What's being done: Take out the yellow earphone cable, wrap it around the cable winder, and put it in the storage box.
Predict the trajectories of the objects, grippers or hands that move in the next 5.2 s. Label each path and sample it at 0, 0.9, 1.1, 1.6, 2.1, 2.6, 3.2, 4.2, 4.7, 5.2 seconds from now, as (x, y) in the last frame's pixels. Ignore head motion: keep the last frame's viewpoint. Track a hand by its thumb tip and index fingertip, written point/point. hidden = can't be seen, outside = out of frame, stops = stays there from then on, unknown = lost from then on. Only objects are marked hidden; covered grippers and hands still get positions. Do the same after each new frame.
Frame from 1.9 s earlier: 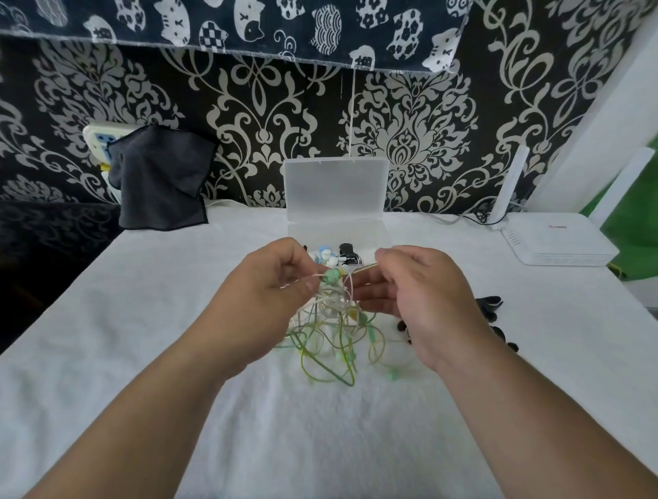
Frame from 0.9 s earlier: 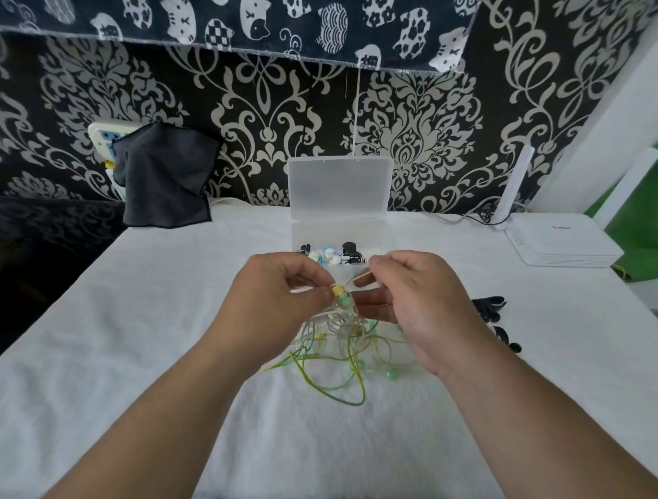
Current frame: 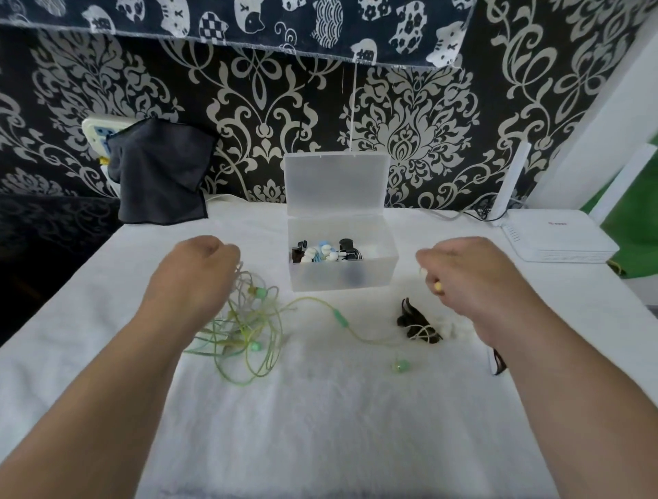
yellow earphone cable: (391, 334) (389, 250) (470, 217) (376, 314) (438, 208) (428, 367) (415, 331) (465, 304) (438, 341) (399, 348)
tangle of green and white earphone cables: (242, 329) (248, 371) (249, 368) (276, 359) (271, 354) (284, 337) (287, 333) (308, 337) (309, 331) (306, 338)
left hand: (229, 256)/(226, 274) (321, 306)/(329, 275) (299, 296)/(298, 310) (351, 282)/(332, 300) (312, 308)/(316, 299) (323, 292)/(297, 292) (295, 260)/(295, 273) (323, 295)/(330, 305) (326, 275)/(324, 287) (329, 291)/(332, 294)
right hand: (418, 259)/(433, 284) (385, 233)/(389, 253) (505, 204)/(509, 228) (349, 311)/(335, 263) (476, 143)/(468, 190) (403, 289)/(400, 269) (385, 234)/(388, 266) (475, 178)/(490, 209) (432, 252)/(434, 270) (347, 283)/(347, 296)

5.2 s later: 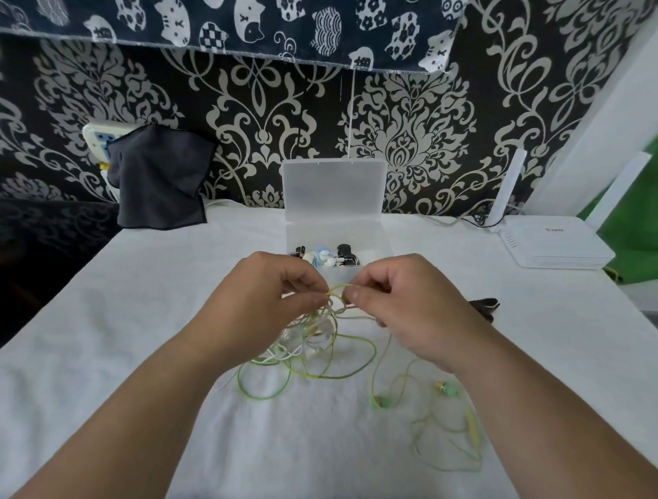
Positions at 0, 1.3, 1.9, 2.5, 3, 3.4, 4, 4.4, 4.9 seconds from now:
yellow earphone cable: (396, 355) (386, 363) (383, 343) (390, 353) (445, 357) (454, 348) (442, 331) (439, 329) (459, 380)
tangle of green and white earphone cables: (303, 345) (299, 327) (291, 328) (293, 349) (280, 345) (273, 344) (247, 318) stops
left hand: (326, 298)/(329, 300) (291, 235)/(289, 251) (260, 214)/(269, 249) (338, 302)/(348, 268) (294, 273)/(299, 271) (286, 281)/(270, 268) (348, 289)/(357, 259) (375, 273)/(369, 301) (457, 299)/(458, 310)
right hand: (344, 289)/(344, 303) (324, 299)/(353, 306) (344, 268)/(362, 299) (348, 264)/(342, 287) (401, 255)/(394, 273) (444, 245)/(446, 248) (421, 248)/(411, 264) (516, 251)/(506, 264) (469, 305)/(477, 348)

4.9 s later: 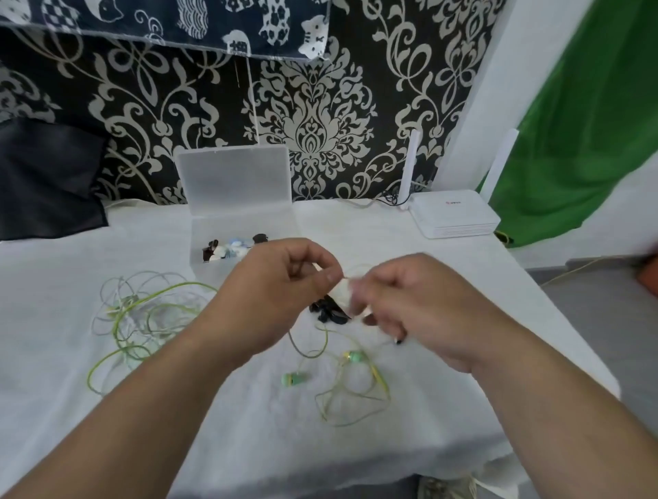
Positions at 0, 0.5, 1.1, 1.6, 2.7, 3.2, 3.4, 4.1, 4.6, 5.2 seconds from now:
yellow earphone cable: (339, 345) (315, 352) (319, 299) (310, 265) (354, 267) (315, 332) (314, 336) (281, 319) (265, 294) (272, 280)
white cable winder: (356, 307) (356, 307) (356, 307) (356, 307) (356, 307) (356, 307) (359, 302) (302, 308) (256, 274) (266, 289)
left hand: (338, 271)/(338, 280) (315, 278)/(330, 300) (298, 297)/(306, 326) (289, 268)/(292, 299) (237, 304)/(249, 328) (260, 314)/(245, 333) (263, 312)/(249, 332) (290, 299)/(287, 306) (236, 273)/(238, 275) (289, 308)/(278, 274)
right hand: (343, 274)/(352, 313) (378, 277)/(372, 231) (411, 253)/(406, 231) (339, 226)/(336, 254) (410, 218)/(422, 234) (381, 308)/(359, 286) (373, 308)/(370, 305) (292, 332)/(294, 304) (259, 278)/(278, 302) (294, 219)/(282, 251)

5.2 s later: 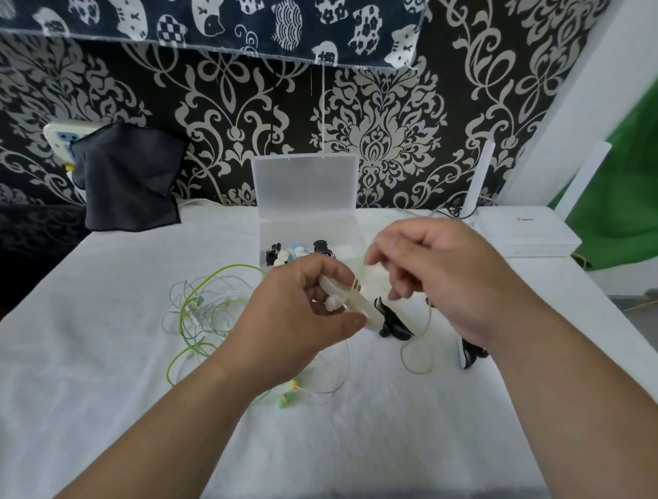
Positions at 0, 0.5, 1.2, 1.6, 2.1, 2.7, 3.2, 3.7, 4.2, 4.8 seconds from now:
yellow earphone cable: (355, 293) (423, 243) (360, 314) (357, 292) (357, 286) (365, 289) (329, 271) (355, 294) (350, 271) (355, 291)
white cable winder: (350, 302) (334, 326) (342, 313) (345, 298) (352, 291) (360, 303) (317, 250) (343, 303) (348, 265) (344, 297)
left hand: (370, 323)/(359, 288) (326, 337)/(358, 304) (334, 323)/(357, 266) (341, 311)/(362, 261) (345, 301)/(349, 273) (351, 317)/(356, 303) (313, 258)/(306, 249) (340, 309)/(337, 299) (336, 279)/(338, 265) (337, 304)/(337, 289)
right hand: (381, 233)/(368, 265) (555, 161)/(521, 157) (339, 298)/(331, 284) (359, 265)/(360, 288) (365, 257)/(366, 283) (374, 244)/(381, 273) (338, 286)/(336, 322) (374, 244)/(370, 276) (355, 286)/(358, 313) (370, 256)/(373, 285)

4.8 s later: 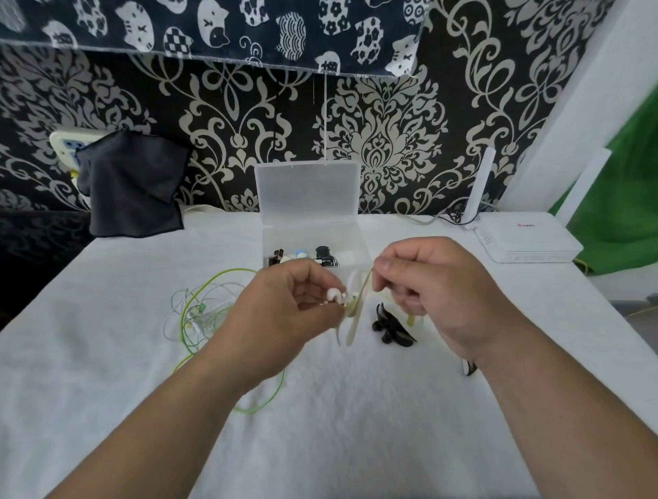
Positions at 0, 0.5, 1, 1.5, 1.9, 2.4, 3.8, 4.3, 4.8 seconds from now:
yellow earphone cable: (358, 298) (345, 277) (335, 279) (373, 314) (329, 260) (333, 283) (326, 275) (343, 300) (364, 316)
white cable winder: (349, 306) (338, 275) (330, 279) (366, 316) (323, 255) (325, 281) (316, 261) (337, 293) (359, 314)
left hand: (340, 310)/(340, 296) (335, 285)/(333, 270) (323, 285)/(320, 274) (359, 323)/(359, 308) (324, 267)/(318, 258) (319, 285)/(318, 277) (316, 266)/(307, 259) (330, 288)/(331, 287) (356, 321)/(356, 308)
right hand: (373, 264)/(376, 292) (357, 287)/(361, 325) (348, 285)/(353, 318) (374, 255)/(388, 286) (348, 286)/(349, 323) (354, 281)/(349, 304) (331, 304)/(321, 340) (360, 282)/(360, 303) (373, 268)/(373, 274)

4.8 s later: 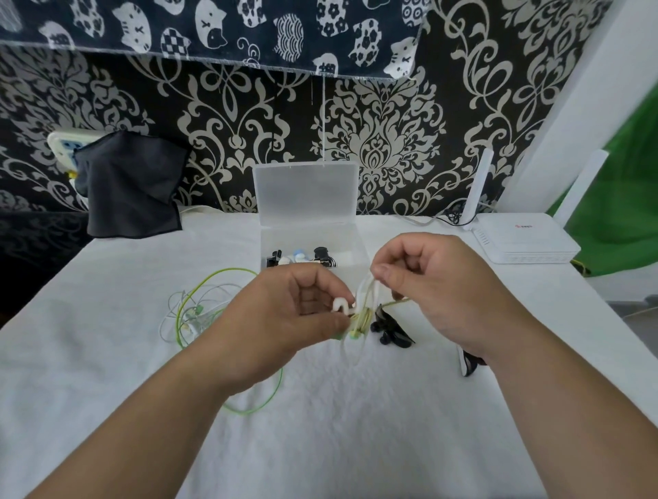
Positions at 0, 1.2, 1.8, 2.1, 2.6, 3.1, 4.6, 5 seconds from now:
yellow earphone cable: (362, 317) (298, 258) (330, 246) (290, 263) (312, 256) (326, 263) (378, 309) (325, 262)
white cable winder: (357, 315) (250, 227) (224, 238) (239, 228) (300, 240) (318, 254) (371, 304) (318, 256)
left hand: (353, 323)/(353, 309) (249, 233)/(239, 228) (221, 241)/(207, 233) (237, 236)/(223, 228) (298, 249)/(282, 235) (314, 267)/(306, 245) (360, 312)/(364, 293) (322, 268)/(310, 255)
right hand: (371, 269)/(371, 275) (421, 277)/(418, 287) (436, 273)/(416, 261) (465, 319)/(434, 324) (329, 300)/(333, 310) (348, 280)/(337, 322) (380, 250)/(381, 268) (337, 302)/(332, 336)

